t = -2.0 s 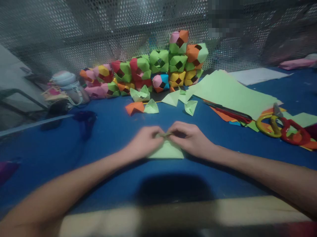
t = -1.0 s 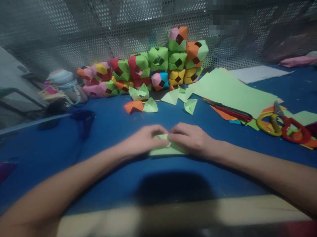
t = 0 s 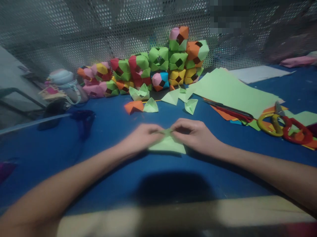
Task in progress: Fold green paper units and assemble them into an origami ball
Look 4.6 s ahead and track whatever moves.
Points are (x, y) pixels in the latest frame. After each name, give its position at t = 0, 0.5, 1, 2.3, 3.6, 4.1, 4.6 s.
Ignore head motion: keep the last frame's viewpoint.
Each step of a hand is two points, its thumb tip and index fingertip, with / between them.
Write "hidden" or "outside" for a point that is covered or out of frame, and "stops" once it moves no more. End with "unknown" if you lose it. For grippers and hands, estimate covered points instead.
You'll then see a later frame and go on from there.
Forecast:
light green folded paper: (168, 143) (166, 138) (167, 147) (167, 143) (167, 143) (165, 148) (163, 139)
left hand: (164, 136)/(167, 137) (156, 144)/(170, 133) (167, 134)/(166, 142) (168, 134)/(170, 134) (168, 136)/(169, 131) (167, 137)/(165, 142) (163, 133)/(161, 136)
right hand: (174, 133)/(171, 135) (175, 131)/(172, 133) (169, 136)/(168, 137) (169, 136)/(170, 137) (171, 132)/(170, 136) (169, 137)/(167, 139) (170, 130)/(167, 133)

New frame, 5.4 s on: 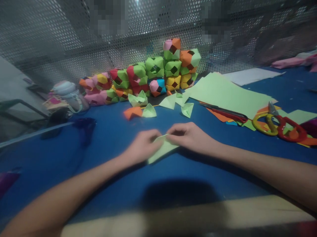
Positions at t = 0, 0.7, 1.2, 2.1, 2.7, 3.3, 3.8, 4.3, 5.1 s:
light green folded paper: (163, 148) (164, 150) (163, 147) (165, 152) (164, 146) (164, 155) (163, 152) (163, 148) (166, 156)
left hand: (163, 141)/(162, 146) (167, 141)/(165, 145) (164, 140)/(162, 147) (164, 143)/(165, 148) (160, 144)/(167, 143) (165, 146)/(167, 142) (164, 140)/(161, 145) (165, 142)/(162, 144) (167, 143)/(166, 148)

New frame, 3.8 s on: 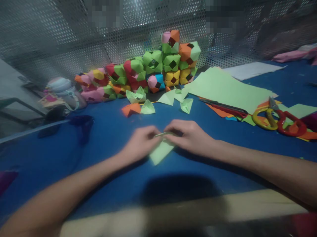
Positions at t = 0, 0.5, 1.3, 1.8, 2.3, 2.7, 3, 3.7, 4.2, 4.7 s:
light green folded paper: (161, 149) (161, 145) (164, 153) (164, 139) (163, 142) (164, 140) (166, 137) (160, 137) stops
left hand: (163, 137)/(160, 142) (163, 138)/(160, 140) (165, 140)/(164, 145) (158, 134)/(157, 136) (158, 131)/(156, 136) (158, 134)/(155, 138) (159, 134)/(156, 137) (156, 129)/(153, 133) stops
right hand: (166, 136)/(165, 137) (167, 131)/(165, 136) (167, 135)/(166, 140) (168, 129)/(168, 130) (172, 133)/(169, 137) (167, 129)/(170, 131) (165, 127)/(170, 130) (168, 130)/(164, 133) (166, 129)/(165, 132) (167, 134)/(162, 136)

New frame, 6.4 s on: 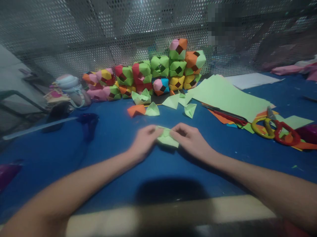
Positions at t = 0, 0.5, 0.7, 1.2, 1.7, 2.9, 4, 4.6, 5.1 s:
light green folded paper: (167, 138) (169, 143) (170, 147) (172, 154) (172, 148) (172, 147) (171, 144) (171, 146) (171, 141)
left hand: (164, 130)/(163, 133) (167, 134)/(164, 138) (168, 136)/(164, 141) (169, 142)/(169, 148) (170, 138)/(169, 143) (170, 135)/(171, 143) (169, 135)/(171, 137) (168, 134)/(168, 135) (164, 132)/(164, 132)

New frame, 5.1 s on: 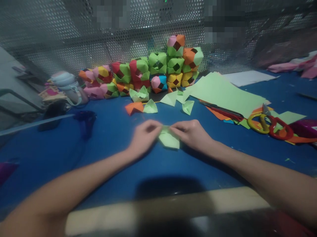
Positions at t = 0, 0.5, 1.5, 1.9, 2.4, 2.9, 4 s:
light green folded paper: (169, 138) (170, 135) (162, 129) (163, 130) (162, 134) (162, 133) (165, 135)
right hand: (171, 129)/(168, 134) (171, 127)/(166, 131) (167, 129)/(167, 120) (170, 130)/(168, 124) (174, 130)/(171, 132) stops

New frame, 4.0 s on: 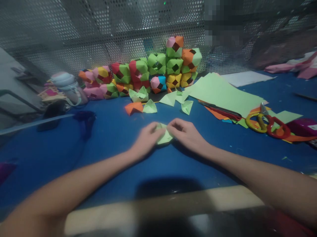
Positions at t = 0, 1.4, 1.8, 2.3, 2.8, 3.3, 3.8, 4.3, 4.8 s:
left hand: (164, 130)/(164, 134) (163, 128)/(162, 131) (164, 128)/(165, 128) (162, 125)/(157, 134) (163, 126)/(164, 128) (163, 128)/(163, 130) (156, 126)/(156, 128) (165, 128)/(162, 128) (164, 127)/(162, 132)
right hand: (168, 128)/(169, 132) (167, 128)/(168, 131) (169, 129)/(171, 133) (167, 130)/(169, 135) (167, 130)/(168, 135) (167, 129)/(167, 133) (170, 120)/(170, 129) (167, 129)/(171, 135) (167, 127)/(167, 131)

